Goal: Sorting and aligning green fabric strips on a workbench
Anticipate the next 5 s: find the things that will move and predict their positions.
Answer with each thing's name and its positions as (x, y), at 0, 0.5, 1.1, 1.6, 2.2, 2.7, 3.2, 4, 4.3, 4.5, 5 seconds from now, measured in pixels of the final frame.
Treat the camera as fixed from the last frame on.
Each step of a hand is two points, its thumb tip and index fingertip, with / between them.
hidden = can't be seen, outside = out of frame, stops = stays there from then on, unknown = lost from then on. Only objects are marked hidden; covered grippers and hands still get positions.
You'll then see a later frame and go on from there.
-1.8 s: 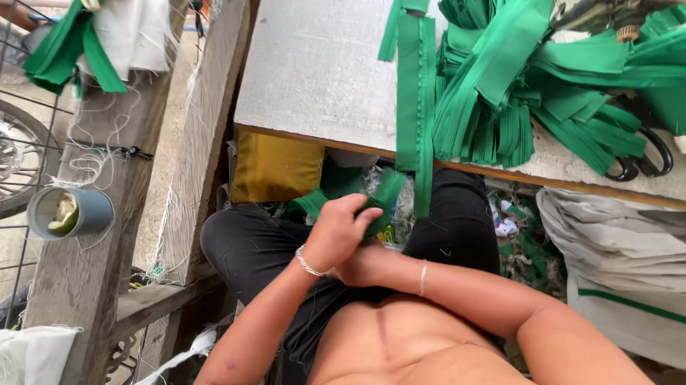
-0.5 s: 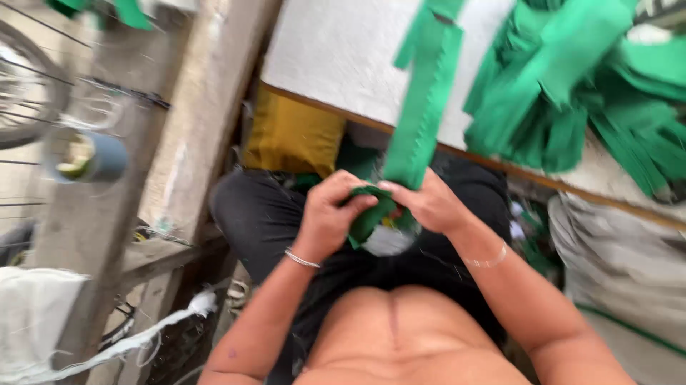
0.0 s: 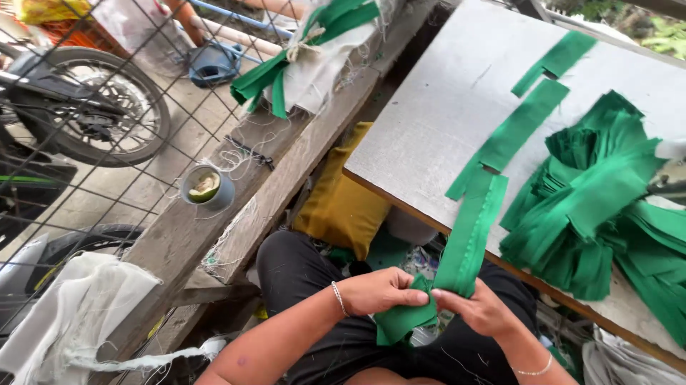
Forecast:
bundle of green fabric strips: (407, 313) (385, 266) (398, 291) (378, 298) (425, 287) (427, 300) (376, 267) (400, 306) (387, 280) (404, 282) (402, 284)
chain of sewn green fabric strips: (474, 225) (479, 235) (490, 200) (483, 206) (481, 213) (480, 225) (482, 239) (458, 205) (451, 202) (457, 203) (462, 211)
left hand: (427, 300)/(420, 311) (394, 248)/(394, 258) (410, 276)/(399, 288) (381, 291)/(376, 302) (430, 283)/(435, 246) (430, 297)/(410, 301) (383, 258)/(376, 267) (410, 300)/(400, 305) (391, 276)/(391, 275) (411, 278)/(407, 258) (412, 284)/(399, 278)
right hand: (434, 293)/(436, 304) (420, 303)/(421, 312) (408, 345)/(407, 316) (429, 245)/(434, 243) (426, 272)/(431, 261) (433, 291)/(433, 295) (429, 309)/(432, 318) (424, 257)/(420, 250) (407, 252)/(409, 257) (417, 264)/(416, 263) (415, 276)/(415, 277)

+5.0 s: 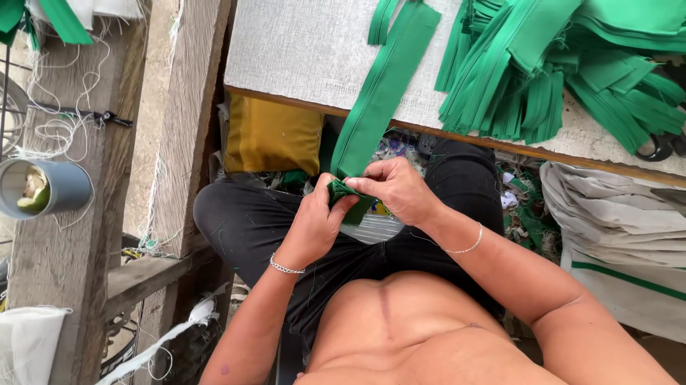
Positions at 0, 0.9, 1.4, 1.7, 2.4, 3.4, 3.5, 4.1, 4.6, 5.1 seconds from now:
bundle of green fabric strips: (347, 199) (292, 205) (346, 195) (338, 197) (355, 217) (356, 214) (357, 214) (353, 206) (330, 222) (356, 210)
chain of sewn green fabric strips: (386, 91) (411, 120) (391, 73) (392, 71) (385, 93) (394, 121) (405, 121) (404, 41) (384, 67) (380, 87)
left hand: (355, 197)/(341, 194) (279, 190)/(285, 194) (356, 186)/(355, 192) (342, 187)/(341, 190) (362, 218)/(365, 205) (367, 218)/(369, 208) (361, 211)/(367, 200) (360, 197)/(363, 192) (337, 216)/(335, 213) (369, 213)/(357, 197)
right hand: (360, 184)/(360, 185) (354, 208)/(382, 211) (386, 233)/(394, 211) (368, 142)/(374, 157) (377, 166)/(371, 182) (363, 211)/(373, 208) (367, 206)/(360, 210) (351, 259)/(348, 240) (360, 151)/(360, 148) (361, 183)/(364, 187)

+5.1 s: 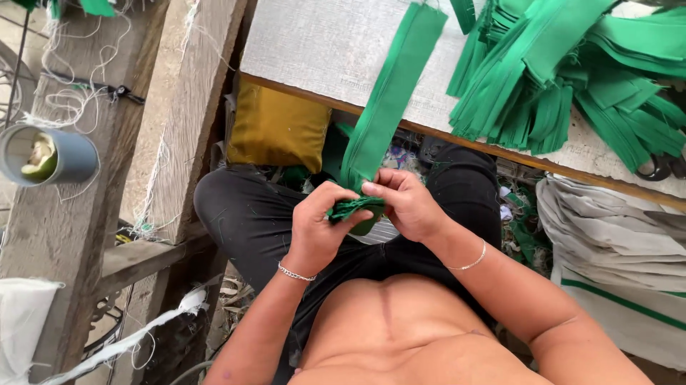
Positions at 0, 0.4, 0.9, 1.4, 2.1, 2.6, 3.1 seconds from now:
bundle of green fabric strips: (358, 211) (353, 205) (355, 221) (365, 230) (330, 190) (318, 226) (355, 207)
chain of sewn green fabric strips: (392, 91) (396, 97) (391, 103) (397, 119) (410, 86) (408, 59) (388, 103)
left hand: (371, 214)/(361, 198) (364, 204)/(355, 196) (364, 216)/(350, 208) (372, 224)/(378, 232) (352, 193)/(348, 191) (333, 229)/(331, 228) (360, 218)/(353, 208)
right hand: (365, 185)/(367, 190) (372, 202)/(364, 197) (353, 194)/(355, 200) (358, 202)/(345, 200) (357, 245)/(366, 219) (372, 150)/(388, 165) (364, 187)/(373, 196)

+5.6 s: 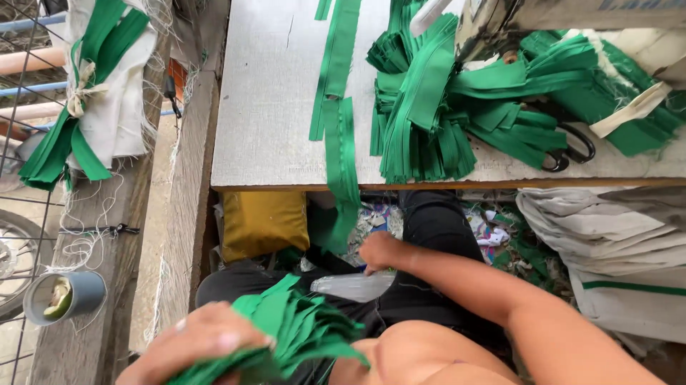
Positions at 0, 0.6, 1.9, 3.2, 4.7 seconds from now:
bundle of green fabric strips: (279, 334) (326, 259) (477, 82) (423, 97) (423, 97)
chain of sewn green fabric strips: (341, 150) (341, 150) (341, 150) (351, 164) (358, 180)
left hand: (215, 371)/(238, 335) (284, 217)/(271, 208) (397, 42)/(378, 34) (348, 233)/(351, 228) (295, 256)/(310, 254)
right hand: (364, 275)/(374, 258) (334, 321)/(317, 311) (428, 130)/(449, 81) (379, 231)/(382, 220) (350, 273)/(341, 262)

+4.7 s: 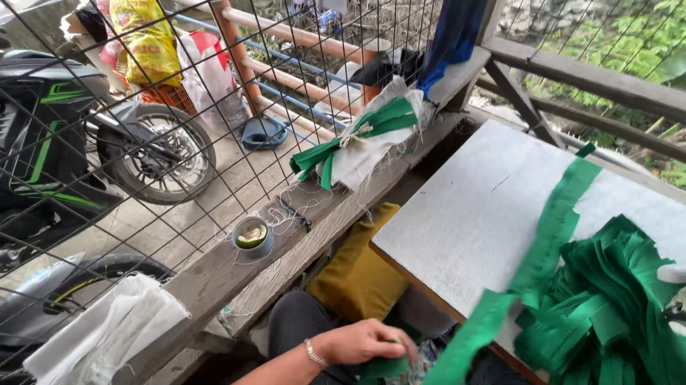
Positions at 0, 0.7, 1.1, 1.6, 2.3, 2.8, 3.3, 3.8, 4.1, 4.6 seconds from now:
chain of sewn green fabric strips: (477, 332) (473, 315) (487, 284) (495, 305) (439, 317) (460, 330) (482, 322) (480, 311) (477, 305) (488, 320)
small bundle of green fabric strips: (381, 369) outside (364, 355) (429, 367) (382, 384) outside (408, 374) outside (361, 357) (425, 379)
left hand: (406, 351)/(414, 360) (397, 383)/outside (364, 321)/(361, 332) (444, 383)/(435, 343) outside outside (435, 350)/(429, 364) outside (369, 354)/(366, 366) (430, 381)/(436, 383)
right hand: outside (502, 323)/(437, 301) (423, 320)/(427, 312) (438, 361)/(443, 356) (394, 381)/outside outside outside (447, 366)/(425, 326) (419, 346)/(424, 337) (436, 366)/(438, 359)

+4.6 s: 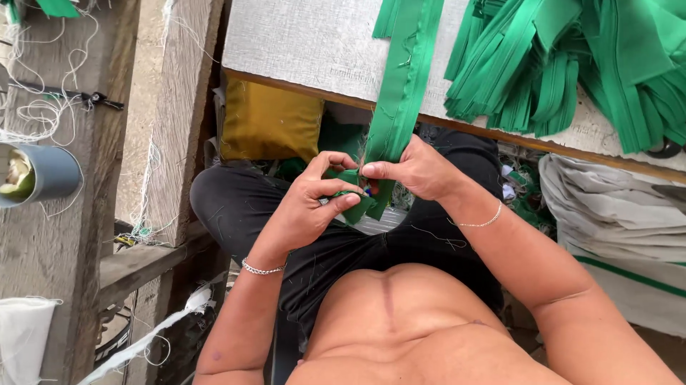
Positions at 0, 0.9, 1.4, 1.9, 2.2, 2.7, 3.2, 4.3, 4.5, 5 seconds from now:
chain of sewn green fabric strips: (405, 86) hidden hidden (410, 106) (420, 26) (411, 65) (389, 58) (392, 61) (393, 75) (403, 73)
small bundle of green fabric strips: (352, 198) hidden hidden (292, 184) (347, 156) (367, 165) (346, 181) (346, 184) (348, 193) (357, 192)
left hand: (357, 197)/(364, 196) (373, 184)/(377, 147) unknown

